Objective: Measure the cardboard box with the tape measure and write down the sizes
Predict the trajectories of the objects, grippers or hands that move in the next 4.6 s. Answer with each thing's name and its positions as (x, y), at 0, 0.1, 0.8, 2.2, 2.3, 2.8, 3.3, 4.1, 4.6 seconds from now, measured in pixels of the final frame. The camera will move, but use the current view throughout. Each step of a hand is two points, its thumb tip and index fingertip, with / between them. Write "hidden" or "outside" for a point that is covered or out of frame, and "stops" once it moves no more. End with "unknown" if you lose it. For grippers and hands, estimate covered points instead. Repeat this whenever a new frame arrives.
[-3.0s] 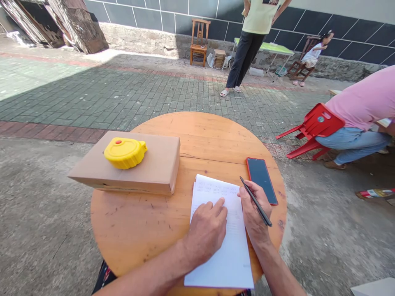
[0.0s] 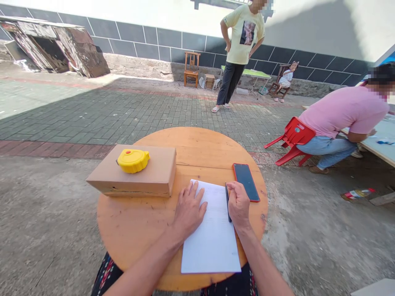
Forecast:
brown cardboard box: (136, 172) (136, 172) (136, 172) (136, 172) (136, 172) (136, 172) (136, 172) (139, 177) (136, 189)
yellow tape measure: (133, 160) (133, 160) (133, 160) (133, 160) (133, 160) (133, 160) (133, 160) (133, 160) (169, 176)
left hand: (204, 201)/(204, 190) (204, 201)/(205, 190) (204, 201)/(205, 190) (203, 199)/(202, 188) (202, 198)/(202, 187) (201, 198)/(202, 188) (172, 207)/(176, 187) (101, 167)/(106, 157) (81, 207)/(84, 188)
right hand: (234, 189)/(226, 186) (234, 189)/(226, 186) (246, 195)/(243, 187) (240, 209)/(240, 204) (243, 208)/(241, 204) (247, 210)/(241, 203) (246, 208)/(241, 202) (132, 175)/(144, 150) (148, 190)/(168, 167)

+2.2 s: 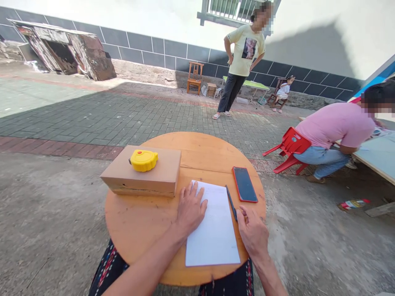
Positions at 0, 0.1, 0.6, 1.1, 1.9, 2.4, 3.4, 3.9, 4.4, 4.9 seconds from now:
brown cardboard box: (144, 173) (144, 173) (144, 173) (144, 173) (145, 177) (142, 187) (125, 219) stops
yellow tape measure: (143, 160) (143, 160) (143, 160) (143, 160) (143, 160) (178, 174) outside outside (205, 271) (186, 188)
left hand: (204, 199)/(204, 189) (204, 199)/(203, 189) (203, 199)/(204, 189) (179, 203)/(184, 185) (113, 165)/(117, 156) (95, 201)/(96, 183) outside unknown
right hand: (240, 210)/(239, 206) (242, 210)/(240, 206) (246, 212)/(240, 205) (245, 210)/(240, 205) (144, 173)/(154, 151) (162, 185)/(178, 166) outside outside outside/(209, 263) (175, 195)/(186, 182)

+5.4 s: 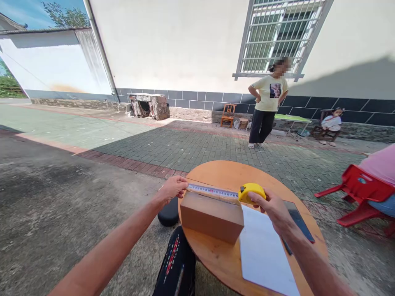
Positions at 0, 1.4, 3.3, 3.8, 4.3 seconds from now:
yellow tape measure: (252, 194) (259, 200) (210, 264) (208, 263) (208, 257)
left hand: (190, 186)/(187, 185) (191, 187)/(187, 192) (224, 189)/(222, 186) stops
right hand: (248, 192)/(249, 193) (256, 201)/(255, 199) unknown

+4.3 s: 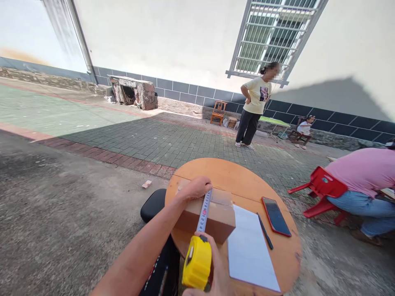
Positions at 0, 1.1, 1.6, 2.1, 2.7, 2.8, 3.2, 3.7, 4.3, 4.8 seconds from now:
brown cardboard box: (207, 214) (207, 214) (205, 200) (203, 190) stops
yellow tape measure: (197, 262) hidden outside (239, 263) (213, 197) (211, 196) (208, 207) (210, 207) (211, 211) (213, 210)
left hand: (215, 190)/(212, 185) (216, 205)/(220, 195) (212, 183)/(212, 186) (210, 175)/(209, 169) (196, 182)/(199, 176) (195, 182)/(199, 176) stops

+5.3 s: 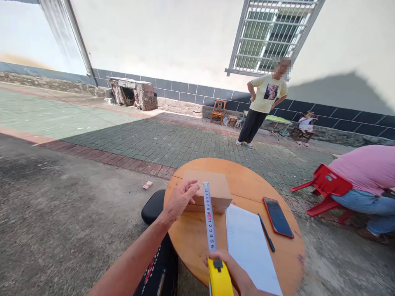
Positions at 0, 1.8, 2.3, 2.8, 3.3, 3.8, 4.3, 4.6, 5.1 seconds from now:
black pen: (267, 233) (267, 233) (267, 233) (267, 233) (264, 225) (285, 247) (305, 246) (298, 243) (281, 237)
brown cardboard box: (207, 191) (207, 191) (207, 191) (195, 189) stops
yellow tape measure: (220, 279) (212, 197) (199, 179) stops
right hand: outside/(210, 259) (213, 212)/(213, 185) (215, 189)/(216, 175) (221, 198)/(222, 189) (271, 233)/(270, 235) (291, 246)/(279, 238) (304, 242)/(295, 237) (289, 232)/(283, 231) (266, 226)/(263, 227)

